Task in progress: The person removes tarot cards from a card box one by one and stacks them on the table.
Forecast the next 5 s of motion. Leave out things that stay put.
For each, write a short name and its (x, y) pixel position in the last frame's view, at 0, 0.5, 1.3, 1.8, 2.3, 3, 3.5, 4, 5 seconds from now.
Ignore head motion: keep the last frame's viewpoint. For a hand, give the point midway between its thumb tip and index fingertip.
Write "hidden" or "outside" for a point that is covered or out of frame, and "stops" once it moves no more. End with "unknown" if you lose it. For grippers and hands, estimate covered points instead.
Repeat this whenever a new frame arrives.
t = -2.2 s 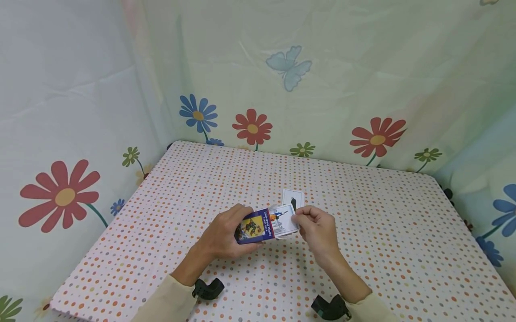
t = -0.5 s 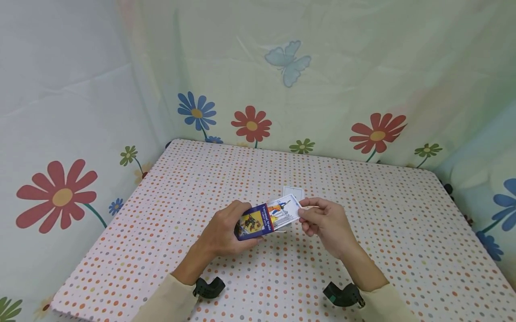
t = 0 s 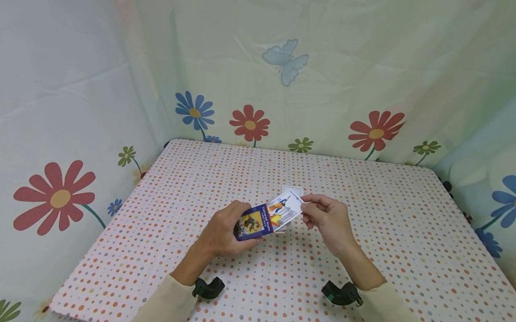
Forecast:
light tarot card with orange figure: (285, 209) (285, 210) (287, 203) (290, 202) (293, 200) stops
right hand: (313, 203) (316, 200) (317, 190) (316, 188) (317, 184) stops

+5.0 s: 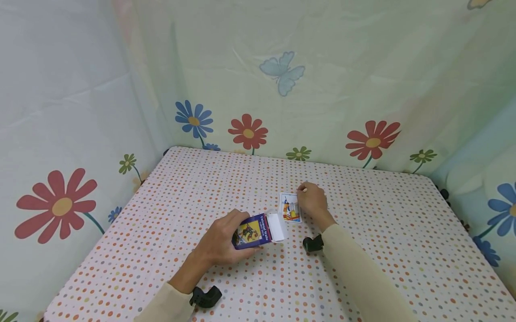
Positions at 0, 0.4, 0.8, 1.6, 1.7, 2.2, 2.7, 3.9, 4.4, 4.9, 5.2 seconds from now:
right hand: (311, 191) (313, 191) (311, 192) (307, 193) (307, 193) (302, 202) (292, 216) (283, 233) (284, 233) (286, 231) (289, 228)

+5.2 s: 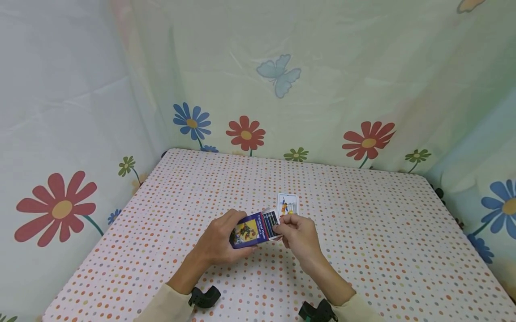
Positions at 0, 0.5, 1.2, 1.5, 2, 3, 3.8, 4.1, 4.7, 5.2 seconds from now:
dark striped tarot card with white figure: (271, 223) (272, 223) (275, 222) (276, 223) (277, 221) (280, 218) (281, 210) (281, 207) (283, 201) (287, 201)
right hand: (287, 227) (289, 226) (294, 223) (295, 222) (299, 219) (303, 211) (305, 196) (305, 193) (308, 191) (310, 189)

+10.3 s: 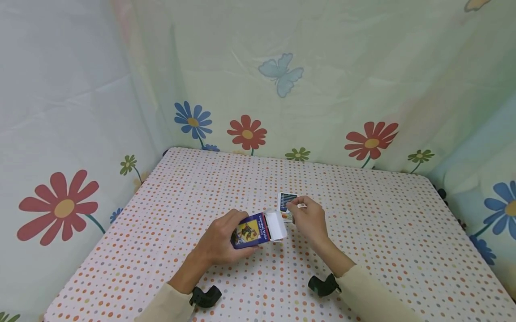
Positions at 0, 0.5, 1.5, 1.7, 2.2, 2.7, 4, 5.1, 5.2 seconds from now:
right hand: (300, 204) (295, 214) (284, 228) (283, 231) (283, 233) (283, 233) (292, 227) (296, 223) (296, 223)

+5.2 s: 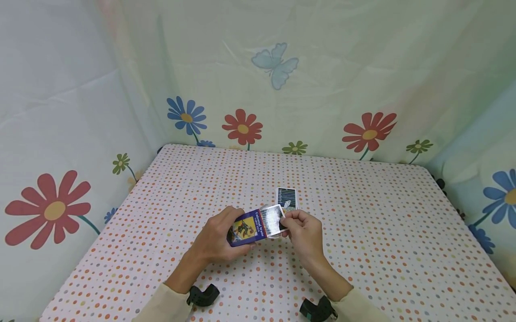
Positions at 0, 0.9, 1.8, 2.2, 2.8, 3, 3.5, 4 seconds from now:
black, blue and red tarot card: (272, 220) (276, 218) (278, 218) (278, 216) (278, 213) (276, 212) (276, 209) (277, 205)
right hand: (294, 219) (301, 214) (306, 210) (306, 210) (306, 206) (305, 202) (302, 192) (303, 187)

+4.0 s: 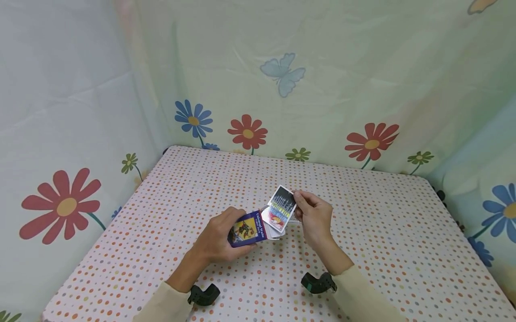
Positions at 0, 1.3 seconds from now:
black, blue and red tarot card: (279, 209) (293, 202)
right hand: (305, 192) (313, 185)

